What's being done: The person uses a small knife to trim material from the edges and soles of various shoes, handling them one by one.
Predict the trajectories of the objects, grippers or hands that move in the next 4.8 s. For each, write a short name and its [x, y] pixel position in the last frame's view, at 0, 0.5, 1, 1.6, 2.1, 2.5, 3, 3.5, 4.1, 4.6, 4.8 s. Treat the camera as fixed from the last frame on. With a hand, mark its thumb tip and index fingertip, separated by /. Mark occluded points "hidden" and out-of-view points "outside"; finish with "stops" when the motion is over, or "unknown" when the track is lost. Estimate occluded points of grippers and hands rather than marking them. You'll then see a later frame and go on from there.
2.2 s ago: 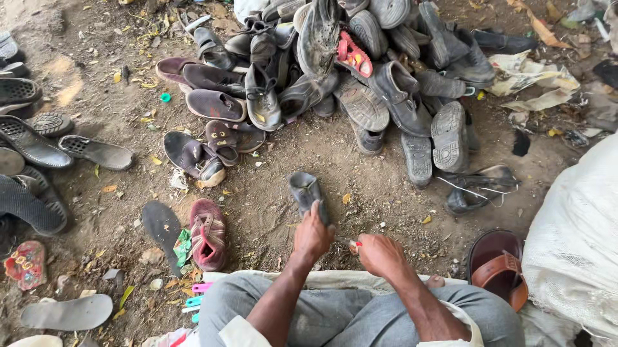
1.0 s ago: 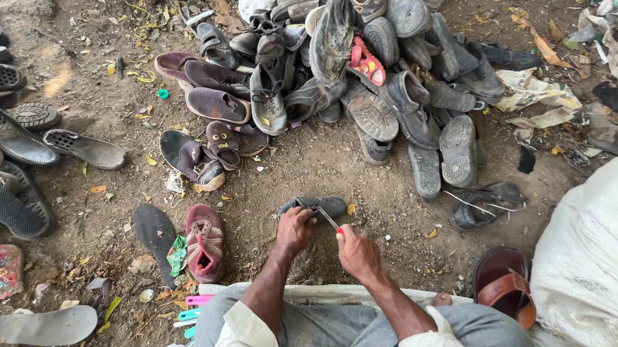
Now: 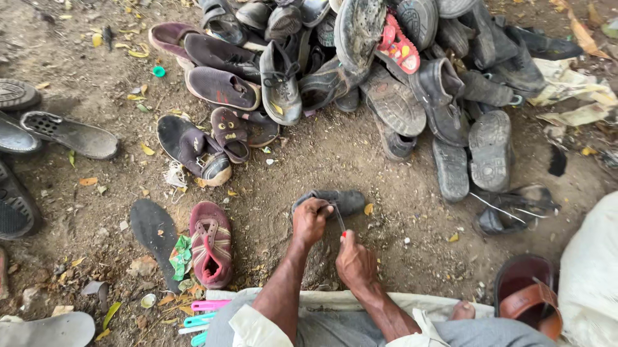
small knife with red handle: [341, 224] [345, 224] [348, 222] [343, 234] [354, 235] [344, 229] [346, 226] [346, 221] [337, 234] [334, 235] [339, 231]
left hand: [330, 209]/[329, 207] [334, 214]/[332, 209] [338, 216]/[335, 211] [335, 207]/[334, 206] [343, 223]/[332, 216] [334, 214]/[327, 206] [329, 209]/[325, 207] [328, 209]/[323, 206] [322, 205]/[318, 204] [325, 204]/[321, 203] [322, 214]/[325, 213]
right hand: [343, 238]/[345, 239] [350, 238]/[352, 241] [348, 231]/[349, 236] [348, 245]/[348, 246] [361, 242]/[362, 242] [349, 238]/[349, 245] [350, 232]/[350, 239] [349, 225]/[351, 232] [344, 245]/[339, 253] [338, 247]/[334, 249] [346, 240]/[340, 241]

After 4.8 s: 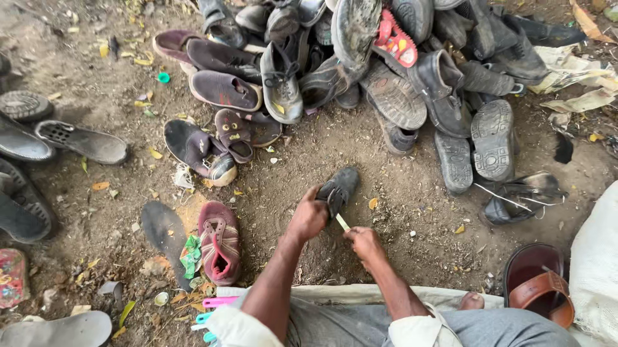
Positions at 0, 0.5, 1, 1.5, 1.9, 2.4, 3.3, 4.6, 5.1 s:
small knife with red handle: [344, 225] [338, 222] [329, 224] [332, 231] [327, 237] [323, 250] [325, 238] [340, 257] [341, 246]
small black shoe (upper): [334, 192] [332, 189] [307, 195] [308, 193] [310, 196] [309, 200] [308, 192] [317, 205] [319, 197]
left hand: [325, 208]/[329, 207] [327, 222]/[323, 216] [324, 223]/[317, 218] [328, 220]/[321, 215] [329, 221]/[322, 215] [329, 221]/[323, 219] [328, 226]/[322, 216] [345, 221]/[339, 210] [348, 216]/[339, 207]
right hand: [352, 233]/[346, 234] [343, 230]/[341, 233] [335, 228]/[332, 232] [338, 236]/[337, 248] [327, 240]/[330, 248] [325, 248]/[321, 254] [328, 249]/[328, 255] [338, 254]/[344, 260] [340, 254]/[342, 257]

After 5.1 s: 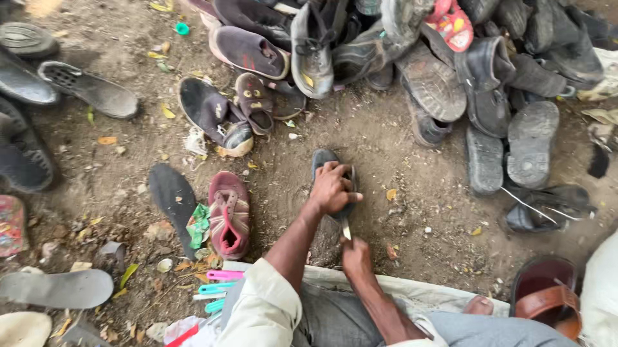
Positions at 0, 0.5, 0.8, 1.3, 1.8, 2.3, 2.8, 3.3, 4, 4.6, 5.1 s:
small knife with red handle: [347, 232] [343, 229] [346, 229] [359, 222] [364, 215] [364, 207] [361, 207] [355, 216] [349, 222] [353, 216] [342, 234]
small black shoe (upper): [332, 180] [334, 182] [333, 179] [337, 180] [337, 195] [337, 193] [338, 192] [337, 193] [337, 196] [346, 180] [341, 185]
left hand: [360, 203]/[351, 193] [360, 199]/[353, 192] [362, 190]/[355, 188] [342, 217]/[348, 187] [357, 212]/[348, 191] [354, 203]/[348, 190] [354, 202]/[349, 190] [355, 201]/[348, 190] [354, 198]/[347, 189] [356, 195]/[346, 187] [345, 188]/[338, 186]
right hand: [344, 240]/[346, 243] [340, 238]/[340, 243] [341, 238]/[342, 245] [358, 228]/[360, 237] [364, 225]/[368, 233] [364, 214]/[363, 225] [360, 217]/[361, 227] [353, 225]/[347, 235] [348, 234]/[339, 235] [351, 221]/[346, 231] [342, 243]/[338, 250]

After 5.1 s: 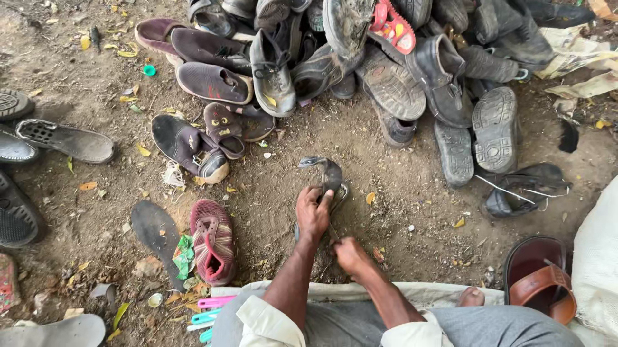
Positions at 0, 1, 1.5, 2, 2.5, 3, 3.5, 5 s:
small knife with red handle: [335, 238] [345, 234] [346, 218] [343, 230] [344, 236] [352, 222] [349, 230] [339, 241]
left hand: [329, 193]/[323, 192] [348, 197]/[329, 174] [335, 204]/[339, 188] [331, 195]/[337, 186] [329, 198]/[336, 186] [327, 195]/[336, 185] [326, 197]/[337, 186] [331, 193]/[336, 184]
right hand: [336, 247]/[333, 254] [337, 235]/[345, 242] [347, 218]/[350, 224] [348, 237]/[350, 247] [352, 237]/[355, 248] [361, 230]/[365, 241] [352, 241]/[355, 252] [340, 248]/[338, 259]

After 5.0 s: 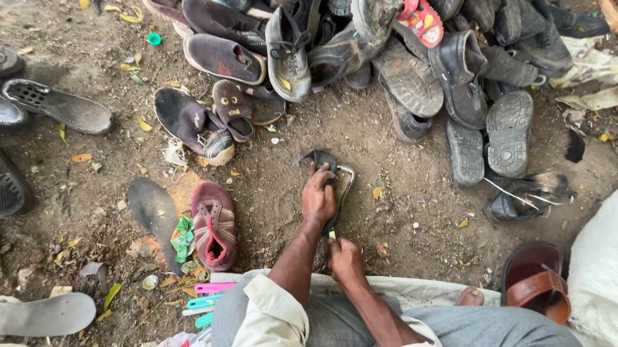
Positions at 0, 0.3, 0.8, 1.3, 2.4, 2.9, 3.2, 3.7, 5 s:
small knife with red handle: [332, 236] [340, 243] [340, 237] [336, 254] [344, 234] [346, 238] [338, 249] [344, 225] [331, 238]
small black shoe (upper): [327, 188] [325, 191] [318, 199] [317, 202] [311, 213] [313, 210] [314, 214] [313, 219] [306, 214]
left hand: [326, 188]/[332, 179] [327, 191]/[330, 181] [349, 208]/[343, 204] [347, 201]/[341, 200] [341, 215]/[334, 204] [342, 211]/[334, 207] [342, 208]/[337, 204] [328, 197]/[313, 202] [334, 198]/[323, 188]
right hand: [332, 243]/[330, 254] [341, 251]/[337, 260] [342, 245]/[344, 251] [337, 257]/[337, 265] [344, 235]/[345, 242] [347, 242]/[345, 251] [343, 252]/[340, 259] [345, 229]/[347, 235] [335, 247]/[334, 254]

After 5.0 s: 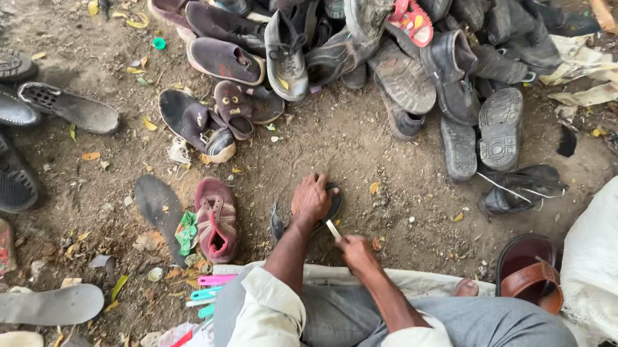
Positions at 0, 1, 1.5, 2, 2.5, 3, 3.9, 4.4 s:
small knife with red handle: [334, 231] [321, 223] [317, 220] [309, 216] [306, 215] [379, 204] [348, 209] [348, 206]
small black shoe (upper): [309, 207] [295, 195] [294, 192] [254, 176] hidden hidden hidden hidden
small brown shoe sole: hidden hidden hidden [290, 192] [290, 192] [294, 189] [296, 192] [40, 76]
left hand: [337, 191]/[326, 182] [315, 191]/[276, 173] [295, 197]/[275, 166] [255, 181]/[248, 161] [100, 271]/[66, 274] [288, 203]/[278, 199] [287, 211]/[284, 200] [75, 93]/[41, 74]
right hand: [338, 240]/[337, 247] [326, 233]/[326, 238] [320, 230]/[321, 238] [315, 229]/[317, 236] [311, 227]/[311, 232] [385, 225]/[383, 233] [357, 223]/[358, 225] [357, 220]/[356, 221]

